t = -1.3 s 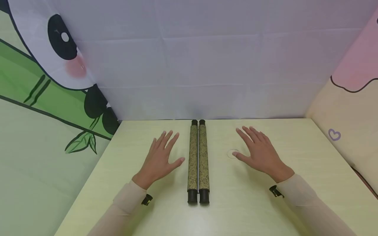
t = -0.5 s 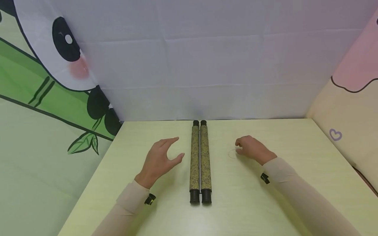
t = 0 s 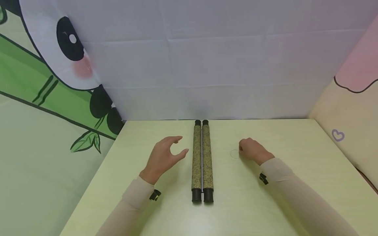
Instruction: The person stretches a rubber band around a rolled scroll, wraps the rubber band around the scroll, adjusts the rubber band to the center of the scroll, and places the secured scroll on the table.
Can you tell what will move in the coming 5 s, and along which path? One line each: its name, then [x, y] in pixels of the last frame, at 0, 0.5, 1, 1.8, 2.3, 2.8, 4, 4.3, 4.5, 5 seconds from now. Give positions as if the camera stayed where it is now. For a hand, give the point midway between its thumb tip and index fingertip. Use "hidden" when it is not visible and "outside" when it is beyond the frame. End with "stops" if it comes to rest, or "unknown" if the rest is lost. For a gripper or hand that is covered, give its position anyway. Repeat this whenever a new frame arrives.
thin pale rubber band: [236, 153] [235, 154] [226, 148] [216, 148] [212, 152] [210, 155] [211, 156] [212, 157] [212, 157] [215, 158]
left hand: [180, 144] [186, 145] [195, 145] [208, 147] [204, 150] [202, 151] [203, 152] [204, 152] [205, 152] [199, 138]
right hand: [236, 151] [233, 151] [226, 146] [216, 146] [212, 150] [210, 151] [210, 153] stops

